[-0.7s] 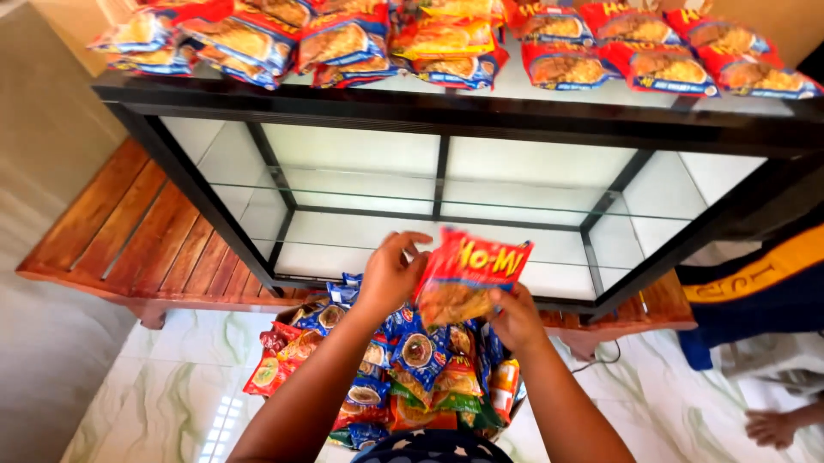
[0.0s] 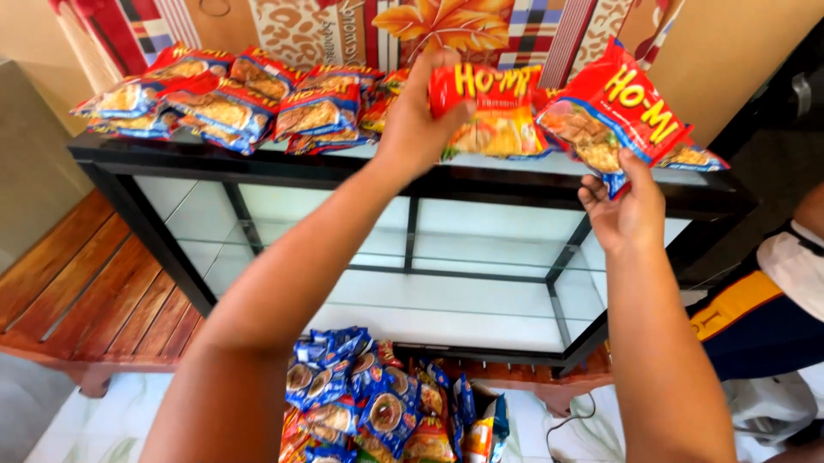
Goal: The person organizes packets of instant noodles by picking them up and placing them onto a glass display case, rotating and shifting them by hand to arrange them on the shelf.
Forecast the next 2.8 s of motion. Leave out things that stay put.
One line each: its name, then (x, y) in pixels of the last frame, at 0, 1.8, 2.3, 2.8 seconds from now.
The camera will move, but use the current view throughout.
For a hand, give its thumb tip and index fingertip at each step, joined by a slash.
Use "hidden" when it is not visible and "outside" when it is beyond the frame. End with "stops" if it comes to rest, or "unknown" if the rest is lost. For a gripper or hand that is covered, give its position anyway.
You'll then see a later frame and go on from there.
red Ho-Mi noodle packet with blue stripe: (613, 118) (522, 127) hidden hidden
red and yellow Ho-Mi noodle packet: (489, 108) (371, 123) hidden hidden
left hand: (471, 107)/(453, 64) (505, 95)/(500, 93) (363, 325)/(364, 321) (336, 420)/(336, 388)
right hand: (626, 155)/(611, 151) (548, 119)/(547, 108) (393, 319)/(388, 312) (380, 433)/(381, 413)

